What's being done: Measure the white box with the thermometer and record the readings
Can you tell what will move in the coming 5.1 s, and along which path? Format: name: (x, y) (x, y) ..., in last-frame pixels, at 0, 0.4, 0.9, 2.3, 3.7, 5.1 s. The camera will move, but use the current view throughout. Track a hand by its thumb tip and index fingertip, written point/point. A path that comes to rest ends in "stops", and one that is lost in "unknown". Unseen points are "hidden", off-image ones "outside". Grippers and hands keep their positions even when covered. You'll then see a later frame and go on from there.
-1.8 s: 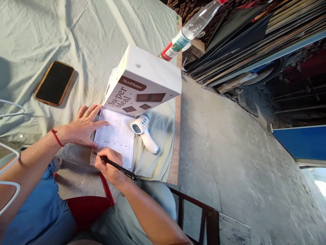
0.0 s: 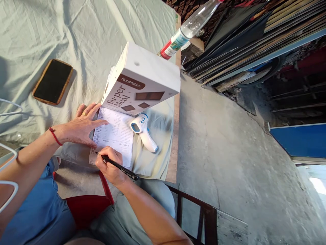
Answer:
black pen: (117, 166) (132, 146) (113, 132) (119, 137) stops
white and blue infrared thermometer: (144, 132) (144, 132) (144, 132) (135, 113) (158, 91) (140, 125)
white Super Meal box: (139, 80) (139, 80) (139, 80) (135, 76) (140, 66) (133, 72)
left hand: (99, 147)/(107, 124) (97, 139)/(104, 124) (100, 100)/(97, 88) (123, 98)/(117, 83) (127, 87)/(121, 82) (113, 96)/(106, 66)
right hand: (100, 155)/(100, 159) (111, 149)/(111, 153) (126, 133)/(126, 130) (133, 125)/(129, 122) (154, 97)/(139, 104) (138, 132)/(143, 122)

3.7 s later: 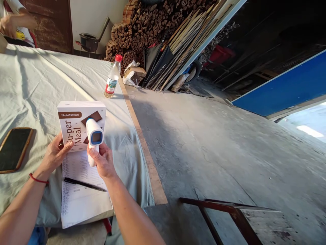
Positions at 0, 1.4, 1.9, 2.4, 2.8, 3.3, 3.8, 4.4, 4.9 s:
black pen: (85, 184) (85, 184) (84, 190) (85, 208) (87, 213) (87, 213) (88, 212) stops
white and blue infrared thermometer: (94, 140) (110, 160) (116, 164) stops
white paper record sheet: (86, 187) (86, 187) (86, 187) (89, 177) (91, 172) stops
left hand: (76, 141)/(76, 134) (74, 145)/(63, 126) (68, 156)/(64, 148) (79, 194)/(87, 180) (81, 186)/(88, 170) (82, 184)/(88, 169) stops
right hand: (89, 149)/(90, 151) (110, 168)/(111, 156) (97, 189)/(99, 193) (87, 199)/(85, 198) (81, 203)/(83, 205) (79, 203)/(81, 208) (79, 203)/(82, 206) stops

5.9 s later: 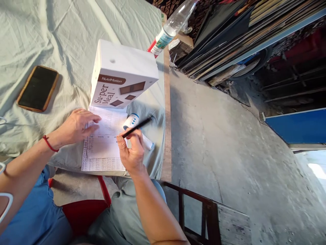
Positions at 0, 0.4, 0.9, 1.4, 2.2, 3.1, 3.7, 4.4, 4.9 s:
black pen: (135, 128) (99, 130) (97, 148) (97, 148) (97, 148) (97, 148) (95, 150) (118, 159) (111, 165)
white and blue infrared thermometer: (137, 130) (137, 130) (133, 124) (117, 113) (133, 94) (135, 120) (136, 133) stops
left hand: (96, 126)/(100, 123) (88, 101)/(86, 95) (100, 103)/(99, 100) (99, 104)/(99, 95) (99, 106)/(99, 92) (101, 108)/(100, 93) (97, 129)/(98, 125) (95, 142)/(102, 130) (93, 148)/(102, 130)
right hand: (120, 137)/(118, 137) (106, 136)/(107, 134) (134, 133)/(134, 123) (113, 122)/(115, 112) (122, 104)/(117, 106) (131, 128)/(128, 124) (106, 152)/(107, 155) (100, 156)/(99, 156) (97, 157)/(96, 160)

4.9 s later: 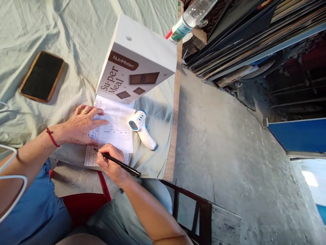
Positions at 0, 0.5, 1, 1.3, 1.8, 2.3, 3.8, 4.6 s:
black pen: (118, 162) (119, 162) (121, 161) (121, 162) (122, 162) (124, 162) (120, 131) (120, 131)
white and blue infrared thermometer: (142, 130) (142, 130) (142, 130) (142, 130) (142, 130) (142, 130) (139, 89) (140, 115)
left hand: (97, 142)/(106, 125) (97, 142)/(106, 125) (97, 141)/(106, 125) (96, 140)/(106, 125) (96, 140)/(106, 125) (96, 141)/(105, 125) (103, 110)/(103, 102) (100, 114)/(103, 104)
right hand: (101, 153)/(100, 156) (102, 152)/(101, 155) (103, 152)/(102, 156) (103, 152)/(103, 155) (103, 152)/(104, 157) (105, 152)/(105, 156) (128, 103)/(126, 96) (137, 115)/(127, 117)

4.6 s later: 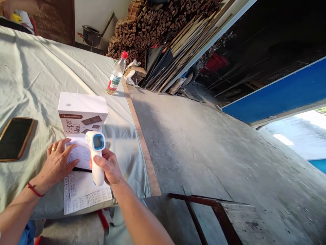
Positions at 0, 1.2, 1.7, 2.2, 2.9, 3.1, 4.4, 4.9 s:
black pen: (87, 170) (97, 168) (117, 193) (108, 187) (108, 190) (108, 190) (108, 199) (105, 197)
white and blue infrared thermometer: (97, 154) (110, 157) stops
left hand: (75, 156)/(76, 147) (79, 156)/(79, 146) (85, 178)/(91, 167) (83, 183)/(89, 167) (83, 184)/(88, 168) (83, 184)/(88, 168) (84, 182)/(90, 165) (86, 177)/(92, 163)
right hand: (92, 157)/(92, 156) (104, 173)/(104, 174) (94, 186)/(93, 186) (85, 191)/(83, 194) (84, 193)/(82, 195) (84, 193)/(82, 195) (85, 197)/(82, 198) (84, 193)/(84, 197)

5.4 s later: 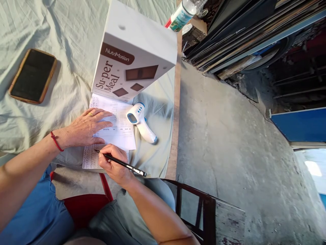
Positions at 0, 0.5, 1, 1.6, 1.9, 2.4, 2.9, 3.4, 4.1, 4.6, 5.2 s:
black pen: (121, 163) (123, 161) (125, 161) (123, 161) (124, 162) (126, 161) (138, 168) (156, 186) (162, 192) (135, 137) (106, 130)
white and blue infrared thermometer: (141, 123) (141, 123) (141, 123) (141, 123) (141, 123) (141, 123) (141, 123) (141, 123) (141, 123) (131, 126) (98, 118)
left hand: (104, 140)/(112, 126) (104, 140)/(112, 126) (103, 140)/(112, 125) (104, 140)/(112, 126) (104, 140)/(112, 126) (104, 140)/(112, 127) (103, 138)/(112, 126) (93, 143)/(101, 136) (87, 164)/(97, 149) (83, 159)/(96, 150) (84, 159)/(98, 152)
right hand: (101, 153)/(102, 158) (102, 153)/(103, 157) (103, 154)/(104, 157) (104, 153)/(104, 157) (104, 154)/(105, 158) (105, 152)/(106, 156) (122, 148)/(119, 144) (151, 171)/(145, 159) (154, 194)/(147, 178) (136, 136)/(142, 128) (103, 125)/(107, 116)

